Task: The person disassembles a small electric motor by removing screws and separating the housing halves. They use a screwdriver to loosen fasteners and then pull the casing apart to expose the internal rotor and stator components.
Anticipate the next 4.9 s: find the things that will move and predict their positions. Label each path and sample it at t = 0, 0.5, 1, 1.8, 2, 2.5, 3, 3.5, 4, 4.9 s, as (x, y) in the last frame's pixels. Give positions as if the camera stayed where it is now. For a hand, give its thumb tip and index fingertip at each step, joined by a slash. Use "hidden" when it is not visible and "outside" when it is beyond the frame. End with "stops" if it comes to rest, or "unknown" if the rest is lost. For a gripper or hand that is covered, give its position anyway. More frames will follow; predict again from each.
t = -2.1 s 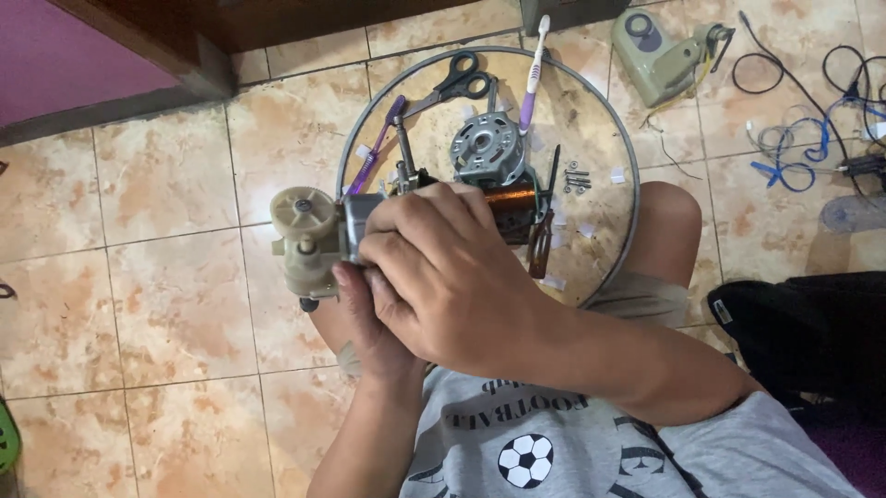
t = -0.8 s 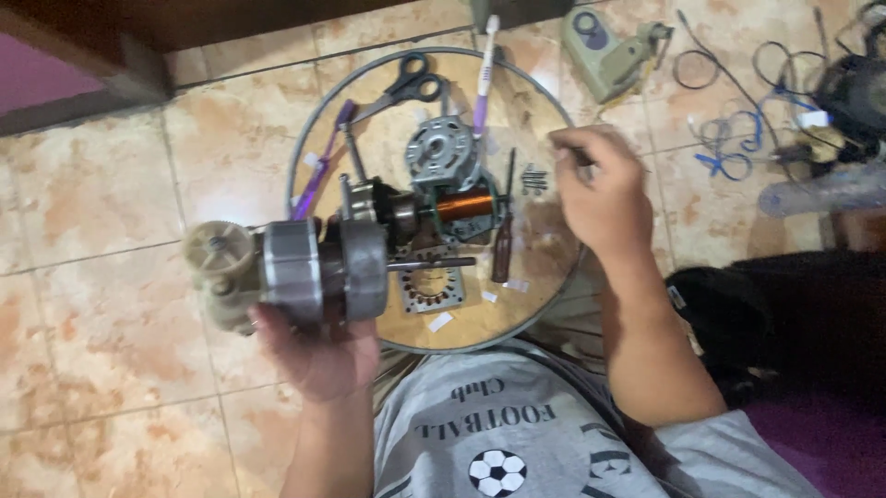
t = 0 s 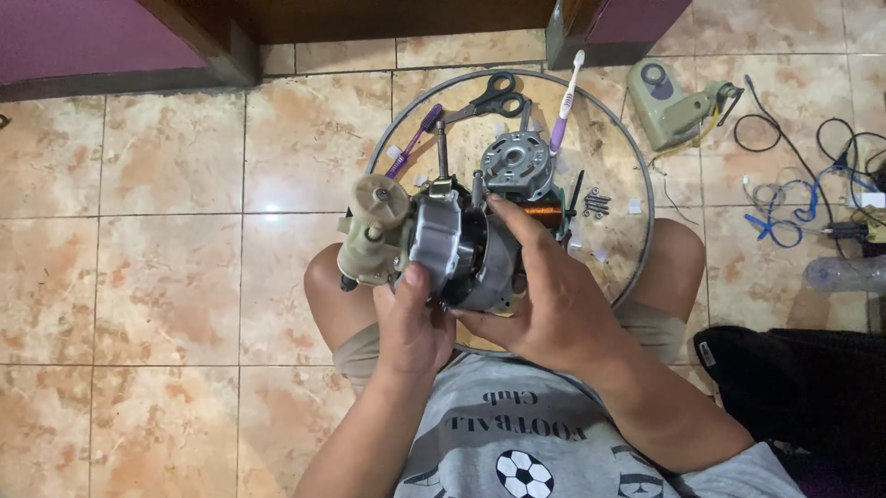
silver motor housing half with beige gearbox: (410, 241) (417, 235) (417, 249) (439, 268) (432, 277) (420, 281) (418, 283) (415, 280) (420, 286) (427, 283)
silver motor housing half with rotor and shaft: (487, 260) (513, 260) (518, 265) (539, 277) (534, 282) (529, 285) (533, 285) (540, 284) (533, 288) (523, 283)
left hand: (412, 270)/(423, 236) (423, 282)/(417, 214) (417, 309)/(426, 237) (427, 321)/(422, 214) (441, 323)/(418, 239) (441, 333)/(415, 244) (442, 335)/(413, 246) (444, 333)/(408, 241) (450, 339)/(416, 249) (453, 338)/(424, 250)
right hand: (461, 316)/(502, 203) (496, 321)/(520, 209) (508, 326)/(525, 215) (545, 332)/(538, 223) (543, 336)/(537, 232) (546, 329)/(533, 236) (548, 328)/(540, 232) (556, 327)/(545, 231) (551, 336)/(537, 237) (546, 337)/(527, 232)

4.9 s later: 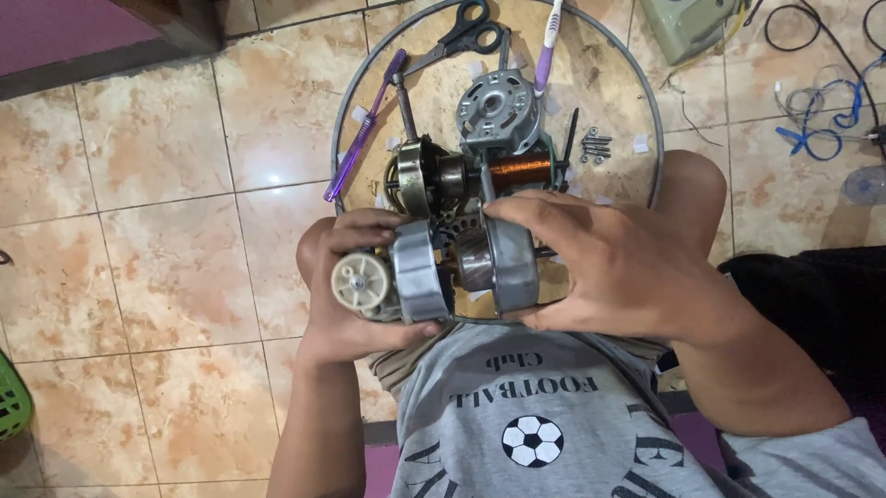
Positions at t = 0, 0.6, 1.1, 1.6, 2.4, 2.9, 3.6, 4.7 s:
silver motor housing half with rotor and shaft: (504, 261) (499, 260) (510, 259) (498, 256) (519, 264) (523, 259) (526, 254) (534, 250)
left hand: (433, 330)/(385, 240) (438, 324)/(388, 235) (432, 325)/(389, 228) (426, 308)/(399, 217) (438, 327)/(393, 238) (438, 325)/(394, 238) (443, 319)/(403, 236) (442, 319)/(400, 230)
right hand: (537, 317)/(502, 204) (524, 298)/(497, 203) (528, 312)/(507, 209) (525, 271)/(492, 218) (537, 311)/(517, 209) (538, 304)/(517, 203) (543, 307)/(520, 203) (547, 306)/(526, 197)

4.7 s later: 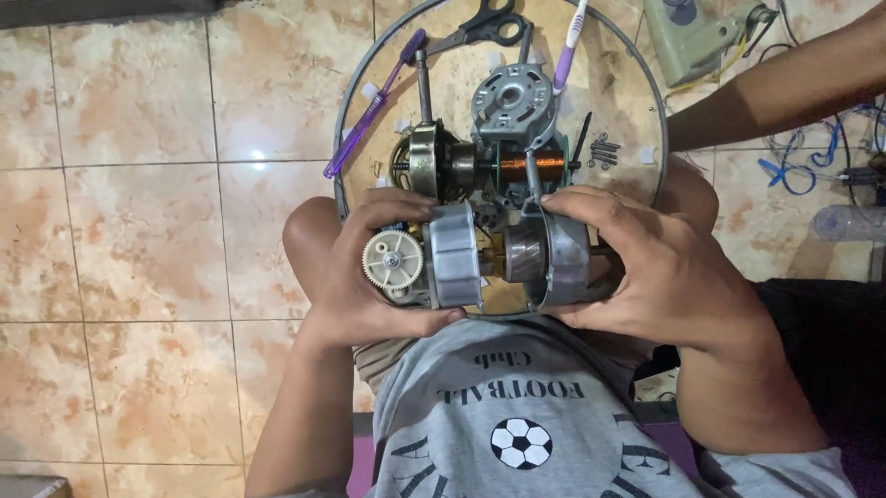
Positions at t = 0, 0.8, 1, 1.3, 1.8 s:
silver motor housing half with beige gearbox: (428, 257) (438, 252) (473, 255) (484, 250) (490, 241)
silver motor housing half with rotor and shaft: (555, 253) (607, 172) (617, 172) (626, 177) (620, 180)
left hand: (455, 314)/(423, 218) (472, 305)/(421, 217) (503, 312)/(459, 224) (522, 302)/(471, 219) (520, 283)/(450, 225)
right hand: (559, 310)/(556, 199) (598, 235)/(625, 129) (603, 240)/(638, 129) (609, 249)/(647, 133) (596, 249)/(644, 136)

